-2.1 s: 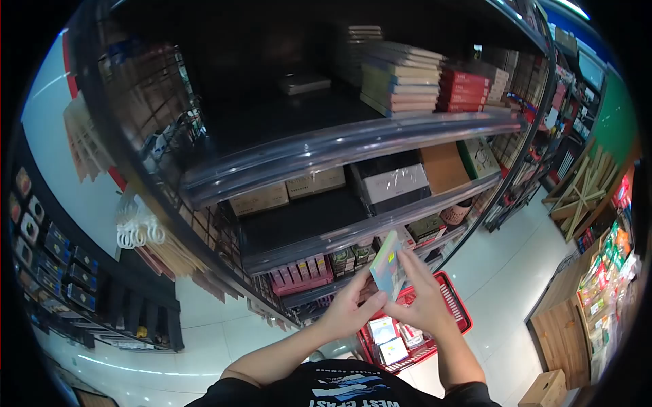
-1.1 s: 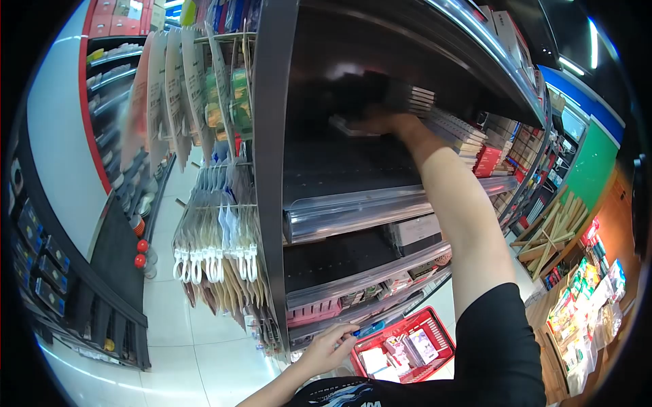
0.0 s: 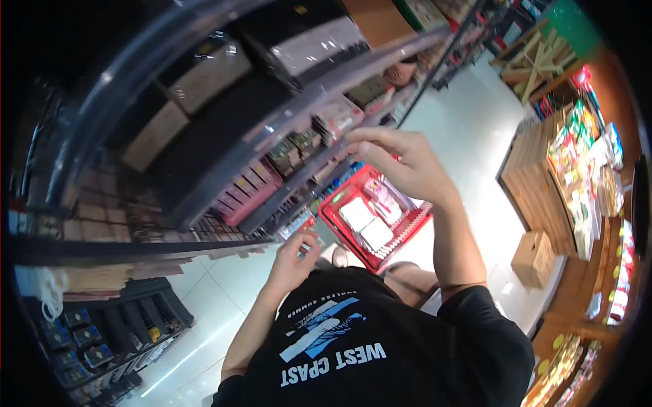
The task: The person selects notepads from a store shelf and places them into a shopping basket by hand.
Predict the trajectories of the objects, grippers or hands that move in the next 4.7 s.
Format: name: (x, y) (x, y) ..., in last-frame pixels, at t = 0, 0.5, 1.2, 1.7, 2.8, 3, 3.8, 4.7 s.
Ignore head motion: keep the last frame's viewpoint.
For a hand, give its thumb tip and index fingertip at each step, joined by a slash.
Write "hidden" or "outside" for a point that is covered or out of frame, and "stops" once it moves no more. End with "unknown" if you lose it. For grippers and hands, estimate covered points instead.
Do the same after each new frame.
blue illustrated notepad: (357, 214) (358, 211) (359, 210) (357, 205) hidden outside outside outside
left hand: (317, 249)/(314, 246) (348, 253)/(347, 244) (346, 249)/(343, 244) (351, 211)/(351, 202) (255, 243)/(256, 215) (263, 250)/(264, 229) (276, 251)/(279, 236) (345, 245)/(344, 241)
right hand: (365, 149)/(354, 138) (362, 220)/(373, 211) (363, 213)/(367, 209) (375, 205)/(375, 188) unknown

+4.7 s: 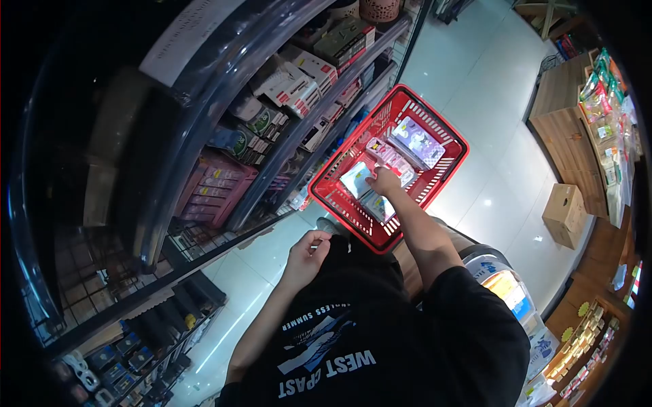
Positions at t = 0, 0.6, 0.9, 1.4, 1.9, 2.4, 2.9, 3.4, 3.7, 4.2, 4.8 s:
white and blue patterned notepad: (358, 180) (355, 181) (355, 181) (352, 182) (341, 201) (266, 228) hidden hidden hidden hidden hidden
left hand: (328, 242)/(329, 237) (329, 247)/(330, 244) (335, 250)/(335, 247) (335, 254)/(335, 248) (321, 222)/(320, 210) (267, 262)/(261, 232) (232, 284)/(236, 264) (235, 274)/(240, 257) (240, 269)/(247, 252) (254, 268)/(260, 253) (304, 252)/(307, 239)
right hand: (367, 181)/(375, 174) (369, 176)/(373, 174) (358, 184)/(368, 173) (355, 181)/(361, 173) (362, 194)/(362, 183) (288, 279)/(277, 208) unknown

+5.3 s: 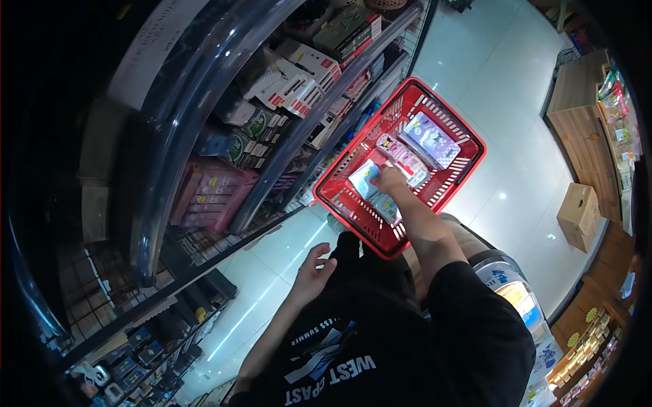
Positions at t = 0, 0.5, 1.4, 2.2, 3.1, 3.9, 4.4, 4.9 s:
teal notepad with purple edge: (367, 179) (368, 177) (264, 261) hidden hidden hidden hidden hidden
left hand: (335, 262)/(328, 245) (337, 263)/(332, 250) (264, 273)/(259, 247) (223, 299)/(211, 272) (234, 294)/(226, 268) (284, 278)/(277, 257) (334, 261)/(333, 252) (332, 269)/(332, 261)
right hand: (371, 183)/(383, 174) (370, 177)/(380, 169) (282, 301)/(278, 232) unknown

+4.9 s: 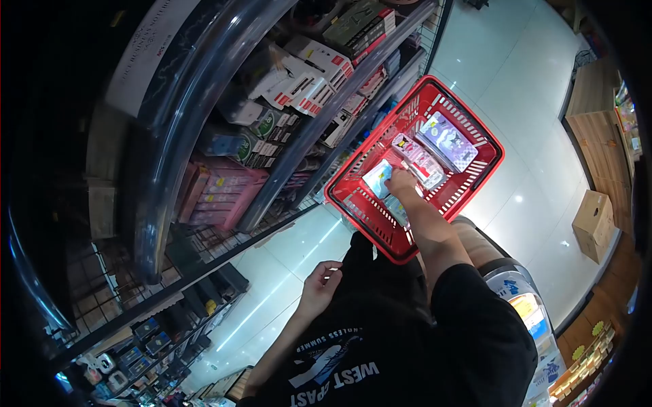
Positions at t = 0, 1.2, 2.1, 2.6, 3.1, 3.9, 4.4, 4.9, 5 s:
light blue cartoon notepad: (381, 179) (332, 224) hidden hidden hidden hidden hidden hidden hidden
left hand: (339, 273)/(340, 265) (314, 237)/(320, 217) (218, 313)/(217, 293) (222, 298)/(222, 279) (229, 299)/(230, 280) (304, 272)/(305, 264) (322, 264)/(324, 257) (325, 262)/(327, 253) (325, 257)/(328, 249)
right hand: (387, 182)/(397, 171) (356, 222)/(353, 196) unknown

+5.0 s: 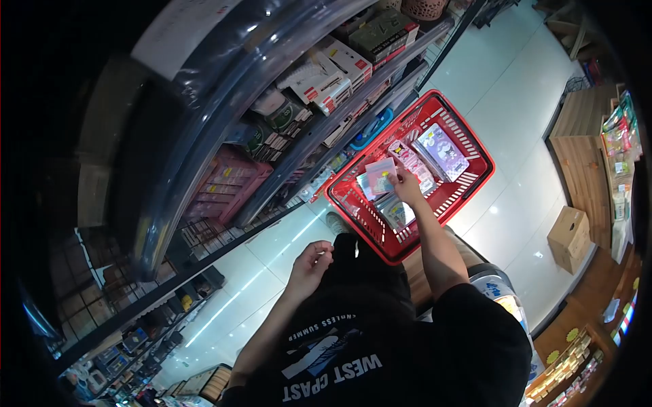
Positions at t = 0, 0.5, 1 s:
pastel pink notepad: (382, 176) (317, 224) (142, 375)
left hand: (329, 256)/(331, 247) (301, 240)/(306, 223) (221, 343)/(202, 308)
right hand: (388, 177)/(392, 176) (332, 234)/(342, 195) (213, 406)/(130, 366)

